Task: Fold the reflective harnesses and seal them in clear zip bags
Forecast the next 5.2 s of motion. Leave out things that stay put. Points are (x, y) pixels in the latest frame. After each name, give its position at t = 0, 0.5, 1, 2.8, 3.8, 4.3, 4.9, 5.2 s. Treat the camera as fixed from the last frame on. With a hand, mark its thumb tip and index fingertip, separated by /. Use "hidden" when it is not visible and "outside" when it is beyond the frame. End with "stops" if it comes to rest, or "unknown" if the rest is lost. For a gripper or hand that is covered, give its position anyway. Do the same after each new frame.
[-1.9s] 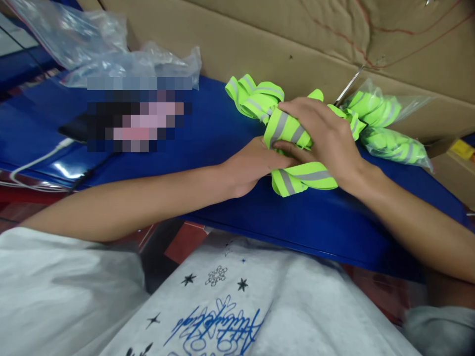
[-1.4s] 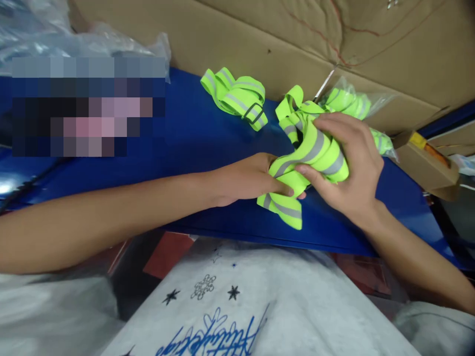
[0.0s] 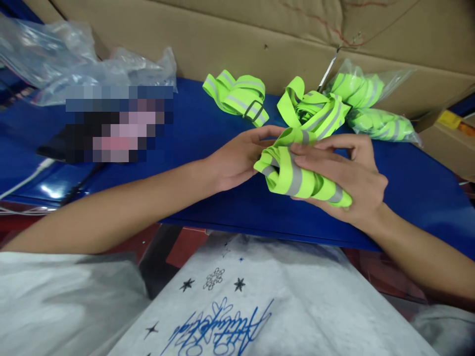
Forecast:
neon yellow reflective harness: (298, 173) (291, 176) (298, 168) (315, 140) (383, 103) (371, 107) (359, 143) (333, 157)
clear zip bag: hidden hidden hidden hidden (284, 200) (288, 199) (255, 148) (248, 170)
left hand: (288, 152)/(289, 138) (291, 153)/(291, 138) (299, 88)/(316, 149) unknown
right hand: (292, 195)/(292, 161) (284, 184)/(280, 161) (294, 180)/(298, 146) (314, 129)/(310, 126) (404, 82)/(396, 78) (382, 90)/(378, 86) (327, 170)/(363, 112) (315, 178)/(318, 133)

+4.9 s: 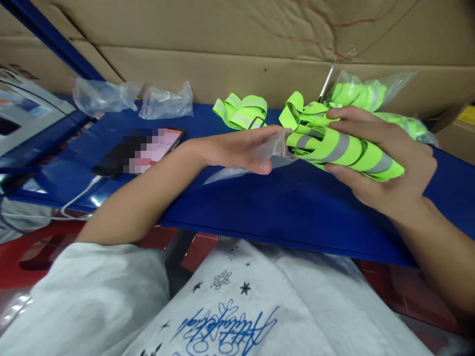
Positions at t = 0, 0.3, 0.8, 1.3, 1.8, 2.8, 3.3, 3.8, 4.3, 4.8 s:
neon yellow reflective harness: (341, 151) (322, 165) (302, 185) (292, 195) (290, 185) (266, 194) (253, 206) (264, 201) (268, 197) (267, 178)
clear zip bag: (252, 160) (248, 179) (237, 184) (236, 196) (238, 189) (240, 195) (247, 205) (259, 205) (263, 202) (262, 178)
left hand: (273, 177)/(303, 141) (274, 196)/(305, 139) (272, 214)/(307, 128) (277, 231)/(319, 151) (277, 213)/(314, 147) (293, 215)/(330, 150) (304, 202)/(317, 149) (281, 151)/(275, 154) (276, 152)/(274, 147) (267, 136)/(259, 139)
right hand: (319, 177)/(336, 125) (310, 185)/(302, 145) (301, 198)/(285, 171) (291, 205)/(275, 180) (297, 209)/(284, 154) (288, 196)/(297, 188) (292, 194)/(288, 206) (309, 149)/(315, 158) (291, 169)/(300, 175) (296, 156)/(309, 167)

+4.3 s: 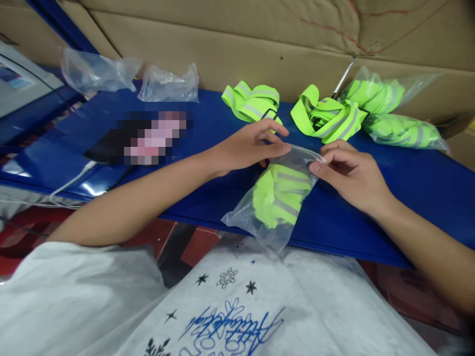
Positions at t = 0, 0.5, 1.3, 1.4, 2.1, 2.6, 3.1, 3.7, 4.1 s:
neon yellow reflective harness: (281, 195) hidden hidden hidden hidden (278, 199) (281, 206) (280, 211) (281, 212)
clear zip bag: (275, 200) (278, 176) (276, 167) (277, 169) (271, 183) (273, 193) (275, 201) (275, 207) (277, 209)
left hand: (294, 149)/(289, 143) (286, 130)/(276, 134) (287, 113)/(279, 125) (287, 115)/(280, 126) (297, 130)/(286, 141) (302, 144)/(293, 153) (308, 155)/(295, 161) (306, 161)/(291, 167) (306, 165)/(290, 171)
right hand: (308, 168)/(315, 174) (315, 154)/(324, 166) (305, 166)/(314, 170) (305, 168)/(316, 171) (304, 171)/(313, 175) (302, 176)/(309, 177) (302, 180)/(308, 181) (298, 178)/(306, 182) (298, 178)/(306, 183)

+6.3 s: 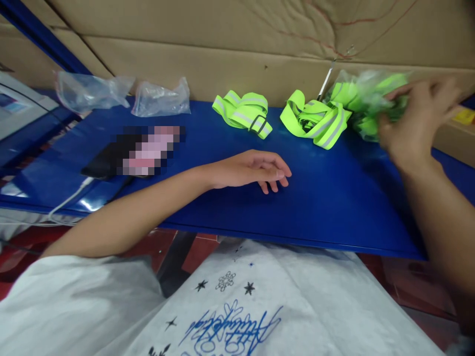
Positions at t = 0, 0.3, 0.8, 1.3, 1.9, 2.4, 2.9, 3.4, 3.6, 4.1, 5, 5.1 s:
neon yellow reflective harness with black buckle: (315, 119) (315, 119) (310, 118) (308, 120) (299, 135) (288, 152) (281, 155) (267, 163) (268, 161) (274, 167) (283, 168) (280, 173)
bagged neon yellow harness: (370, 127) (370, 127) (370, 127) (355, 131) (346, 141) (323, 131) (337, 126) (334, 132) stops
left hand: (292, 176)/(290, 179) (290, 178)/(290, 180) (290, 177)/(290, 179) (290, 178)/(290, 179) (281, 153)/(281, 149) (277, 187)/(293, 149) (265, 158)/(256, 169) (283, 175)/(283, 140) (278, 177)/(279, 154) (287, 168)/(290, 148) (289, 174)/(293, 158) (288, 173)/(294, 153)

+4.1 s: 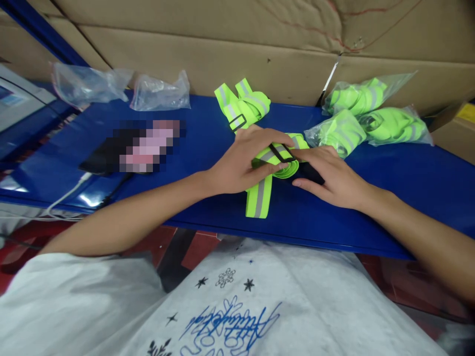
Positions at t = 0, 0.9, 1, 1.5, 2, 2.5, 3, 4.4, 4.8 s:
neon yellow reflective harness with black buckle: (275, 166) (286, 170) (282, 174) (277, 182) (286, 152) (294, 167) (272, 157) (268, 170) (275, 168)
left hand: (288, 166)/(292, 146) (290, 173)/(295, 156) (289, 172)/(296, 151) (292, 178)/(297, 134) (275, 153)/(277, 125) (251, 107)/(247, 105) (284, 127)/(295, 81) (260, 163)/(276, 173) (283, 217)/(262, 200)
right hand: (293, 184)/(284, 154) (308, 169)/(308, 139) (304, 171)/(303, 142) (292, 188)/(289, 155) (313, 160)/(321, 132) (319, 218)/(304, 185) (301, 174)/(295, 164) (301, 176)/(297, 161) (317, 149)/(315, 137)

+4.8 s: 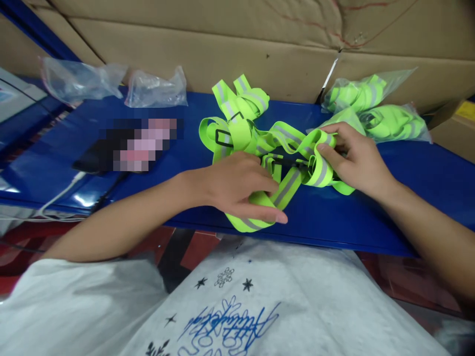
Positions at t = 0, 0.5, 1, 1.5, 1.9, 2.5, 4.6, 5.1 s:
neon yellow reflective harness with black buckle: (275, 166) (267, 167) (262, 176) (260, 177) (260, 181) (260, 176) hidden (428, 108)
left hand: (283, 216)/(261, 199) (271, 178)/(275, 163) (279, 158)/(275, 165) (281, 151)/(275, 162) (284, 169)/(287, 156) (284, 170)/(288, 157) unknown
right hand: (317, 147)/(314, 135) (320, 159)/(305, 144) (297, 177)/(290, 150) (298, 179)/(292, 142) (298, 178)/(290, 148) (293, 176)/(287, 156) unknown

